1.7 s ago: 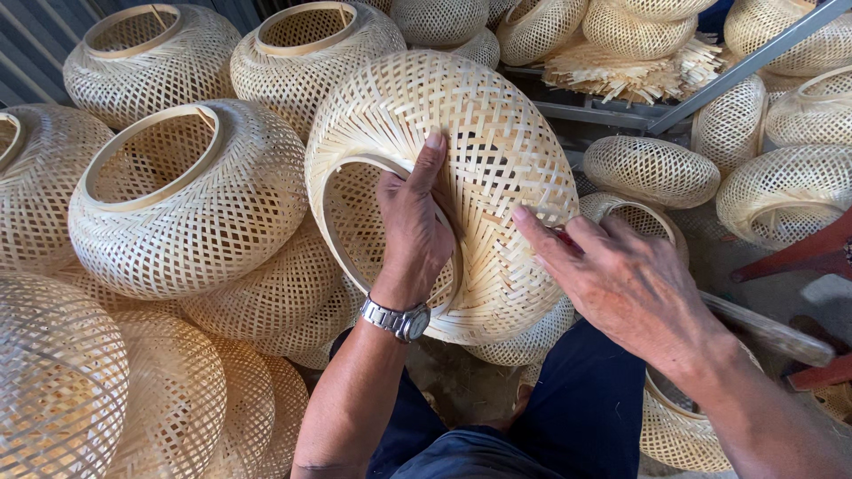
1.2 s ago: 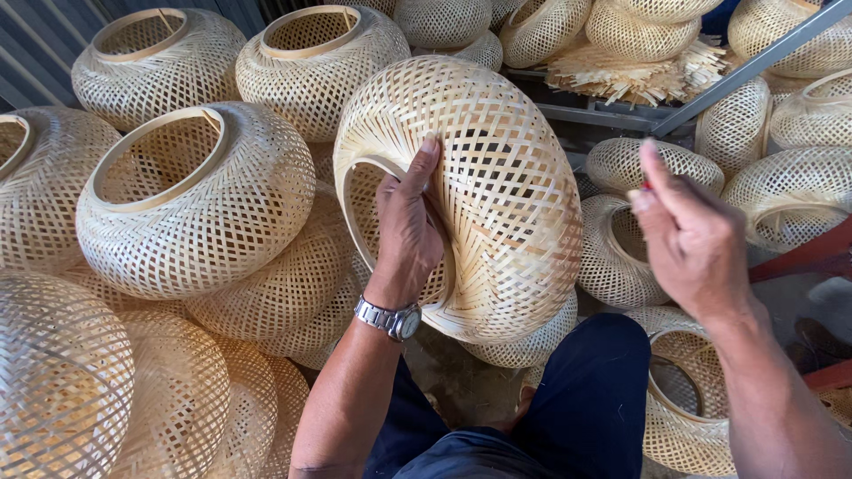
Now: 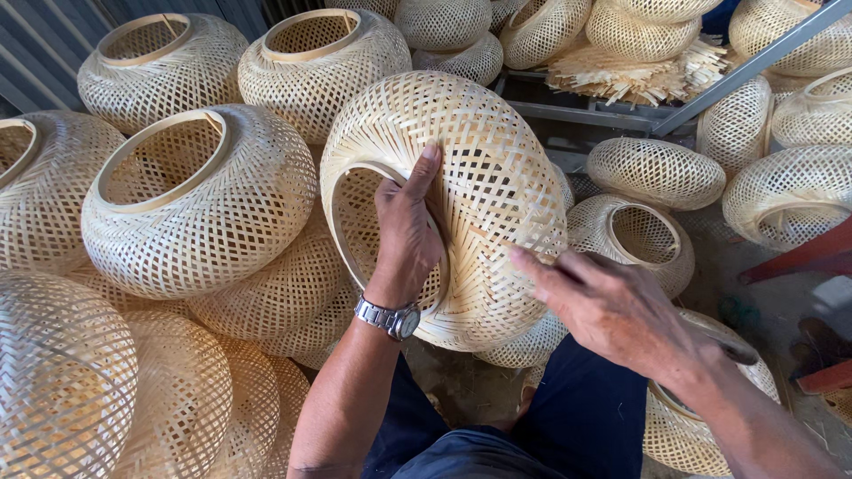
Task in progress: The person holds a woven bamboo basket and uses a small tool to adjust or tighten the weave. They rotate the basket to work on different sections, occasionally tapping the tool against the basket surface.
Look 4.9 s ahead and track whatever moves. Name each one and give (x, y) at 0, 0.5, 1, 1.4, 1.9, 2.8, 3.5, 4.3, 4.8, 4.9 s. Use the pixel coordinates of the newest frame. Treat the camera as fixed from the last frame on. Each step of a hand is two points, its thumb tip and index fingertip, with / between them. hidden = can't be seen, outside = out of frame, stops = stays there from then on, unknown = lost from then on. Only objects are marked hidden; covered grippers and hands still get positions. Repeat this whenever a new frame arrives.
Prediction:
woven bamboo basket: (443, 210) (440, 210) (441, 213) (430, 217) (428, 212) (427, 209) (435, 219) (411, 263) (412, 298) (409, 297)
knife with red-and-white wrapping: (639, 309) (660, 298) (642, 291) (635, 291) (626, 292) (626, 309) (593, 324) (564, 338) (553, 352) (550, 356)
left hand: (429, 153)/(435, 147) (434, 153)/(443, 144) (430, 155)/(436, 147) (419, 156)/(422, 144) (423, 155)/(421, 145) (421, 154)/(424, 145) (434, 172)/(433, 162) (434, 222)/(430, 206) (469, 310)/(435, 270) (467, 308)/(434, 273)
right hand: (543, 299)/(509, 244) (539, 282)/(515, 216) (547, 280)/(511, 244) (557, 273)/(543, 222) (526, 280)/(508, 205) (532, 295)/(492, 266) (541, 286)/(517, 237) (511, 305)/(530, 254) (497, 325)/(522, 270) (493, 328)/(519, 272)

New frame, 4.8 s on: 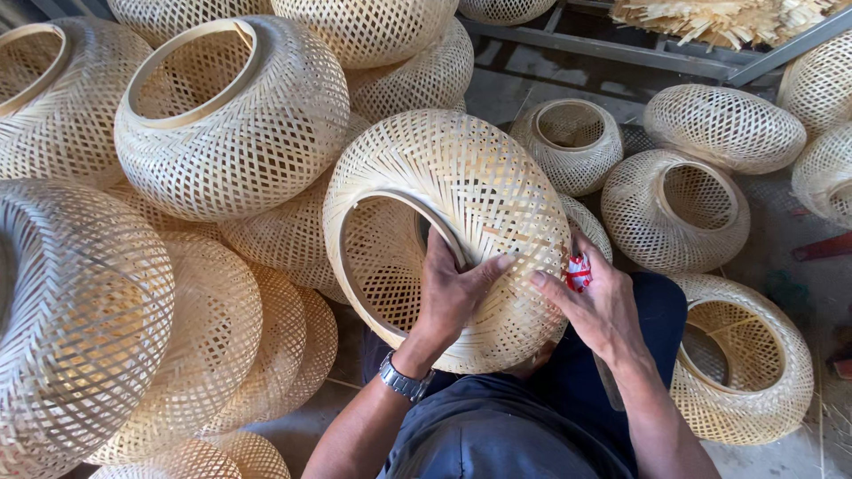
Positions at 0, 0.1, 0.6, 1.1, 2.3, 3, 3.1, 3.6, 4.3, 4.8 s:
woven bamboo basket: (446, 241) (444, 240) (453, 199) (483, 183) (506, 164) (518, 192) (512, 180) (549, 159) (568, 160) (544, 163)
knife with red-and-white wrapping: (590, 313) (588, 316) (569, 355) (566, 362) (563, 356) (549, 361) (558, 357) (560, 348) (670, 303) (687, 299)
left hand: (508, 259)/(475, 214) (506, 257)/(473, 217) (493, 233)/(464, 194) (524, 225)/(530, 210) (537, 230)/(525, 191) (404, 158)/(453, 144) (412, 157)/(453, 144) (399, 169)/(417, 148) (374, 209)/(408, 191) (366, 210)/(403, 190)
right hand: (533, 279)/(566, 224) (531, 281)/(564, 226) (577, 266)/(552, 288) (588, 285)/(563, 287) (585, 286)/(556, 290) (600, 243)/(575, 233) (589, 257)/(565, 247) (615, 230)/(588, 209) (696, 273)/(685, 240) (681, 260)/(686, 218)

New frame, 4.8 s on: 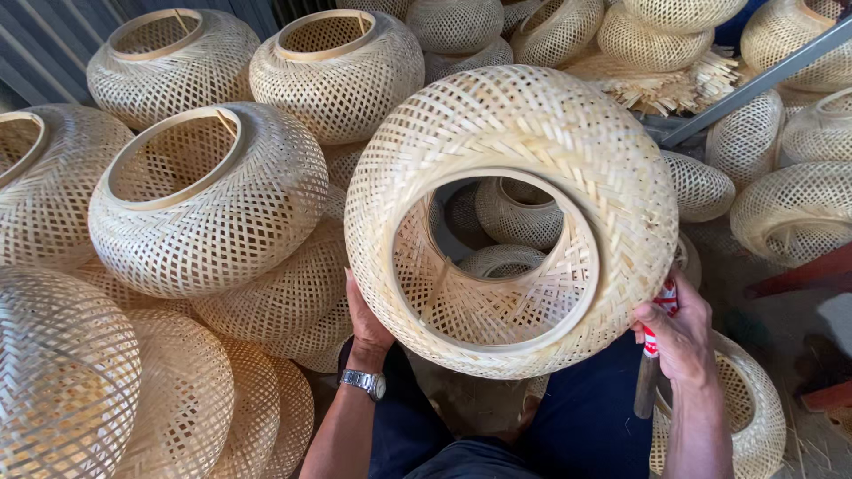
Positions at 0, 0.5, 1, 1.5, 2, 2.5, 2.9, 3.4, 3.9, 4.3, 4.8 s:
woven bamboo basket: (511, 221) (509, 220) (507, 226) (490, 232) (497, 261) (512, 288) (503, 290) (490, 254) (334, 179) outside outside
knife with red-and-white wrapping: (654, 343) (666, 331) (660, 306) (649, 315) (649, 332) (654, 383) (639, 377) (630, 394) (579, 386) (541, 379) (514, 352)
left hand: (345, 271)/(381, 249) (354, 274)/(392, 256) (358, 278)/(395, 261) (356, 290)/(391, 273) (371, 315)/(407, 301) (355, 337)/(393, 318) (381, 319)/(424, 299) (397, 281)/(422, 261) (130, 183)/(175, 144) outside outside
right hand: (643, 307)/(642, 266) (630, 286)/(648, 238) (620, 251)/(623, 252) (603, 294)/(630, 231) (601, 311)/(626, 254) (665, 335)/(642, 306) (658, 324)/(622, 307) (643, 334)/(598, 334) (563, 325)/(553, 325) (509, 365)/(508, 359) (487, 367)/(489, 361)

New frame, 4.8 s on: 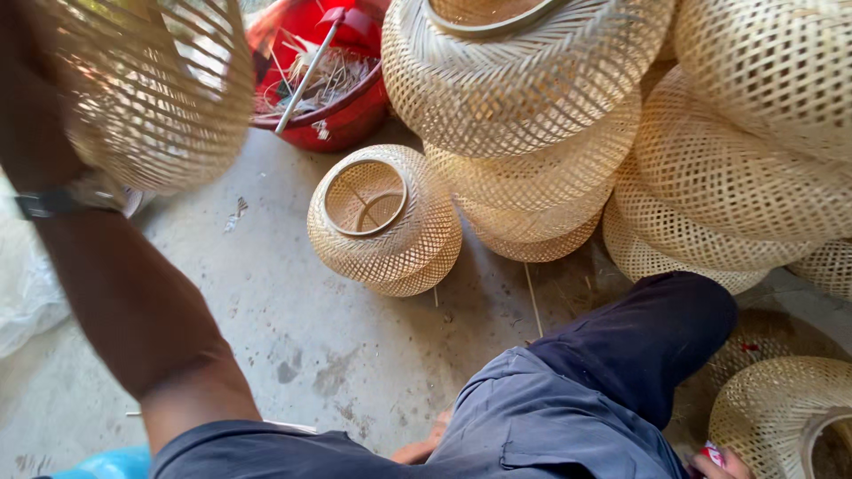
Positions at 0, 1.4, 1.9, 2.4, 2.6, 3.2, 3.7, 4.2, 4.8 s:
woven bamboo basket: (146, 80) (307, 187) (310, 191) (322, 181) (322, 181) (322, 181) hidden hidden hidden
knife with red-and-white wrapping: (715, 458) (708, 450) (717, 445) (725, 440) (767, 460) outside outside outside outside
woven bamboo basket: (792, 426) (792, 426) (792, 426) (792, 426) (792, 426) (792, 426) (792, 426) (768, 412) (705, 396)
left hand: (137, 30)/(124, 19) (372, 200)/(330, 171) (365, 196)/(326, 166) (540, 308)/(534, 269) (631, 363)/(646, 304) (730, 444)/(777, 419) outside/(749, 458) (692, 441)/(748, 430) (663, 430)/(679, 411)

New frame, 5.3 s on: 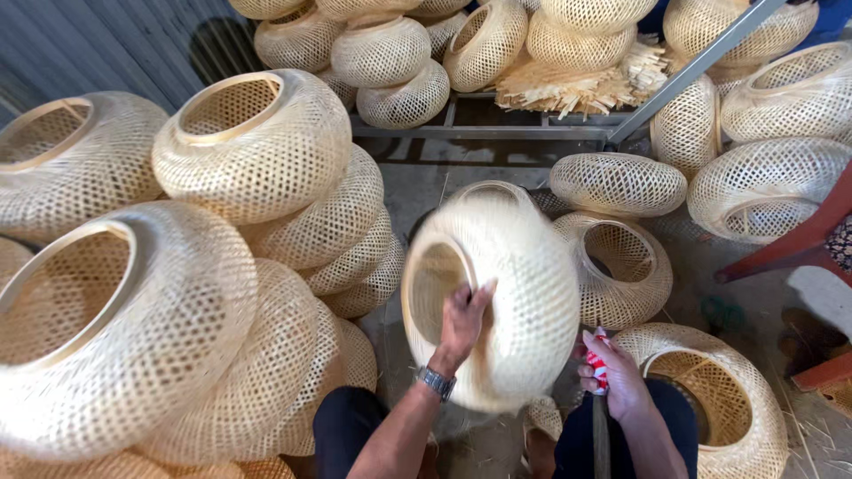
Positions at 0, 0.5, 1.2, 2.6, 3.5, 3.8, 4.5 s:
knife with red-and-white wrapping: (599, 392) (548, 433) (600, 463) (615, 475) (614, 462) outside outside
woven bamboo basket: (490, 301) (462, 265) (434, 328) (431, 379) (411, 406) (414, 414) (388, 398)
left hand: (492, 292)/(485, 298) (539, 408)/(521, 394) (308, 295)/(347, 247) (364, 352)/(388, 324) (398, 405)/(384, 345) (372, 404)/(382, 359) (416, 437)/(404, 403)
right hand: (591, 339)/(584, 342) (567, 367)/(536, 379) (627, 390)/(592, 403) outside/(590, 407) (574, 427)/(548, 353) (614, 361)/(606, 315) outside/(609, 384)

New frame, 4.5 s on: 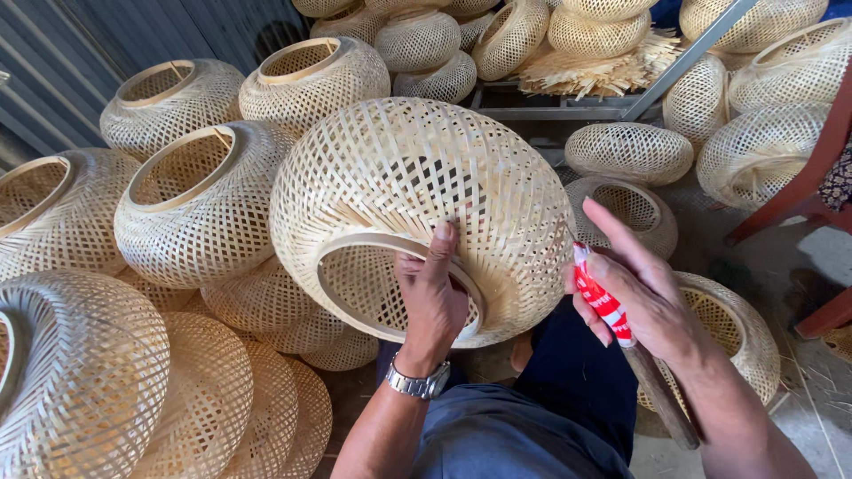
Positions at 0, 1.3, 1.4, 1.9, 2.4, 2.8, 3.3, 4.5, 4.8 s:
knife with red-and-white wrapping: (626, 333) (640, 298) (627, 285) (580, 315) (601, 307) (600, 302) (565, 307) (550, 309) (545, 309)
woven bamboo basket: (423, 222) (451, 251) (457, 257) (457, 254) (454, 251) (452, 252) (447, 252) (437, 253) (438, 255)
left hand: (444, 232)/(436, 217) (393, 265)/(404, 241) (395, 268)/(408, 248) (407, 264)/(423, 251) (405, 263)/(419, 246) (423, 272)/(416, 244) (401, 263)/(396, 231) (379, 259)/(382, 232) (379, 261)/(381, 232)
right hand: (598, 266)/(589, 206) (599, 250)/(594, 234) (584, 266)/(582, 238) (518, 311)/(526, 276) (526, 318)/(529, 283) (534, 317)/(532, 281) (525, 307)/(525, 275) (504, 308)/(506, 277) (503, 316)/(505, 286)

